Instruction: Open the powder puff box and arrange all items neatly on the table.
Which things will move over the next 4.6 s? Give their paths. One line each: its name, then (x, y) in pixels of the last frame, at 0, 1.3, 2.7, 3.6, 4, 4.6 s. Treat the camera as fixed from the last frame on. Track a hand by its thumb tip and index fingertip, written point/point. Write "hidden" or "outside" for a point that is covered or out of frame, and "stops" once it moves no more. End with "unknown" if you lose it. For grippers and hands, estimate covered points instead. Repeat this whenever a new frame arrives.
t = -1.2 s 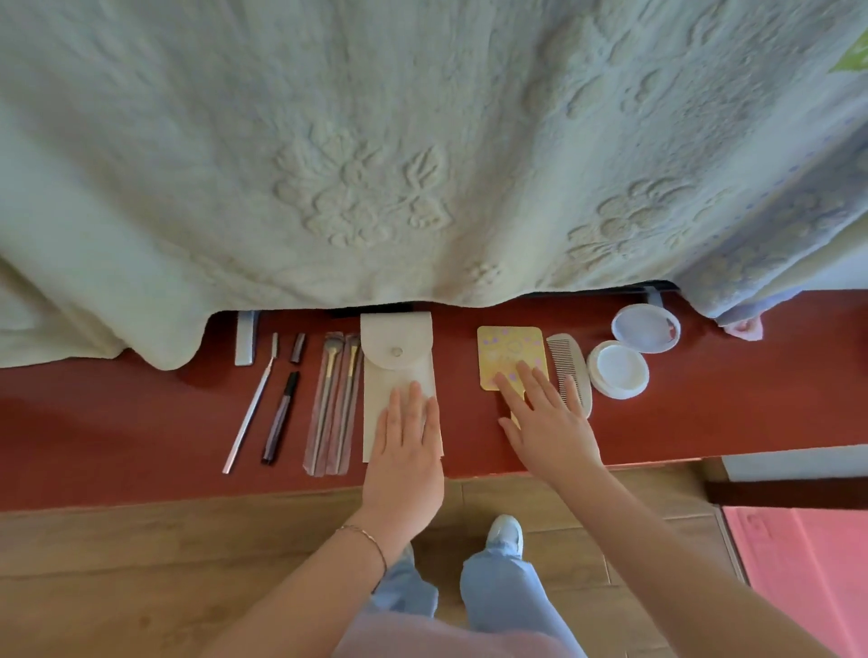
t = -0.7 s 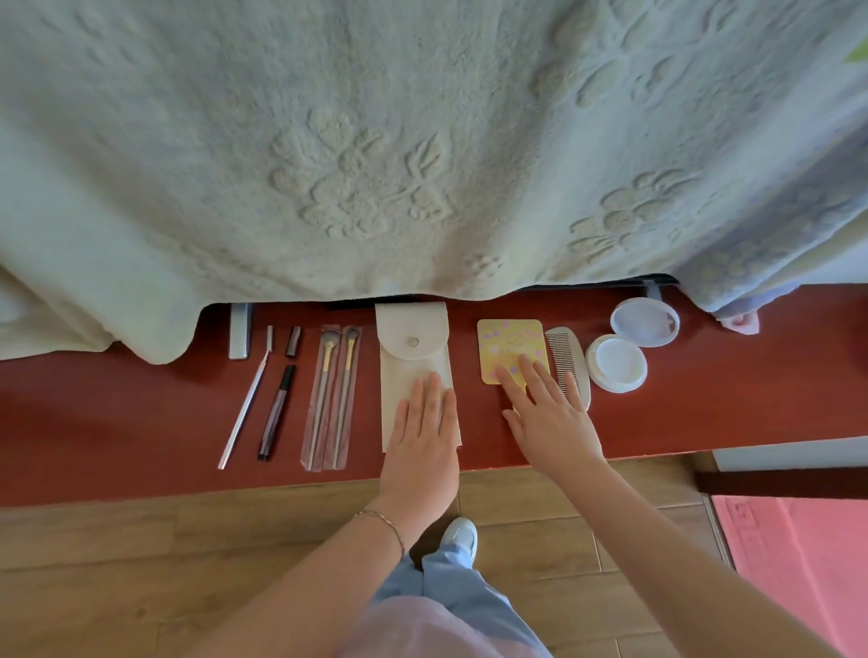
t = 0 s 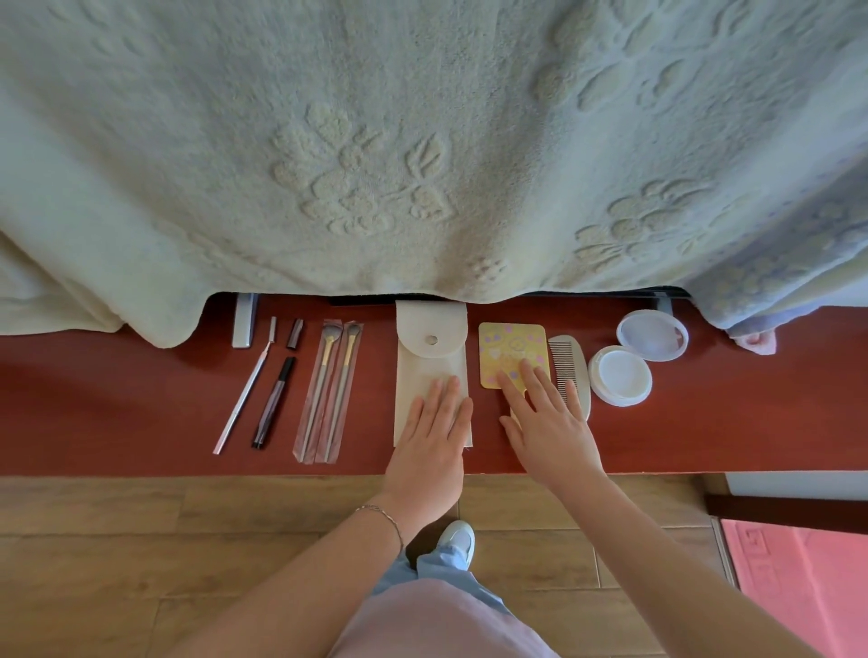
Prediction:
makeup brush in clear sleeve: (340, 392) (356, 382) (311, 402) stops
makeup brush in clear sleeve: (317, 391) (317, 391) (340, 386) (335, 391) stops
dark makeup pen: (274, 403) (274, 403) (274, 403) (264, 393) (294, 395) (285, 400)
short dark pen cap: (294, 334) (294, 334) (294, 334) (296, 336) (312, 339) (312, 339)
left hand: (449, 457)/(461, 405) (373, 462)/(367, 414) (347, 491)/(349, 430) (284, 451)/(278, 402) (310, 458)/(310, 403) (316, 449)/(306, 405)
right hand: (504, 418)/(505, 375) (366, 386)/(360, 343) (354, 392)/(359, 340) (298, 339)/(281, 320) (318, 343)/(306, 331) (335, 358)/(309, 339)

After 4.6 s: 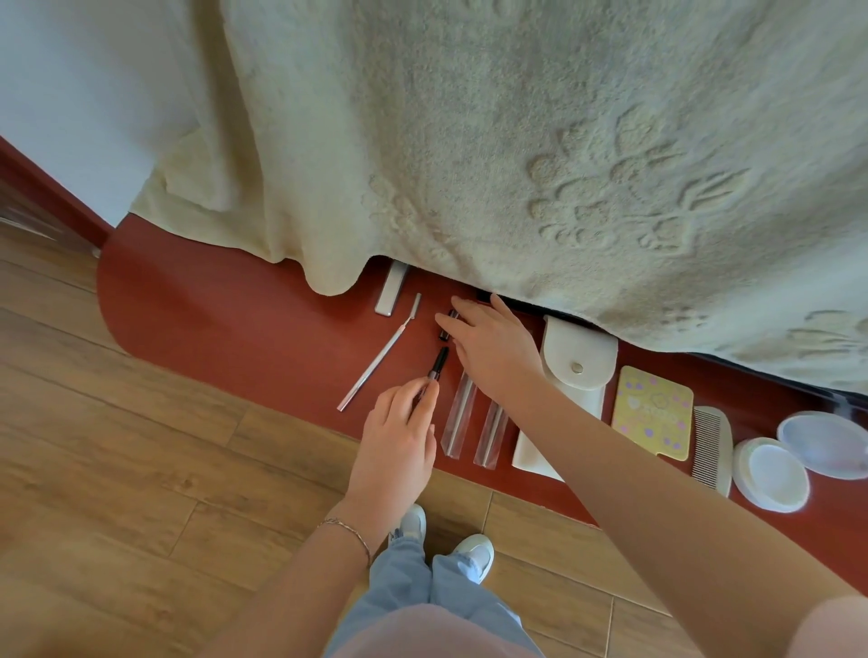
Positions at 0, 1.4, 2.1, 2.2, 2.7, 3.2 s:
thin white liner brush: (373, 366) (402, 377) (407, 374) stops
left hand: (428, 437)/(432, 392) (391, 438)/(398, 394) (424, 412)/(419, 388) (442, 416)/(434, 393) (426, 415)/(424, 389) (430, 407)/(425, 379)
right hand: (465, 352)/(446, 325) (433, 325)/(416, 305) (484, 360)/(476, 351) (475, 373)/(475, 367) (450, 375)/(451, 367) (447, 376)/(446, 361)

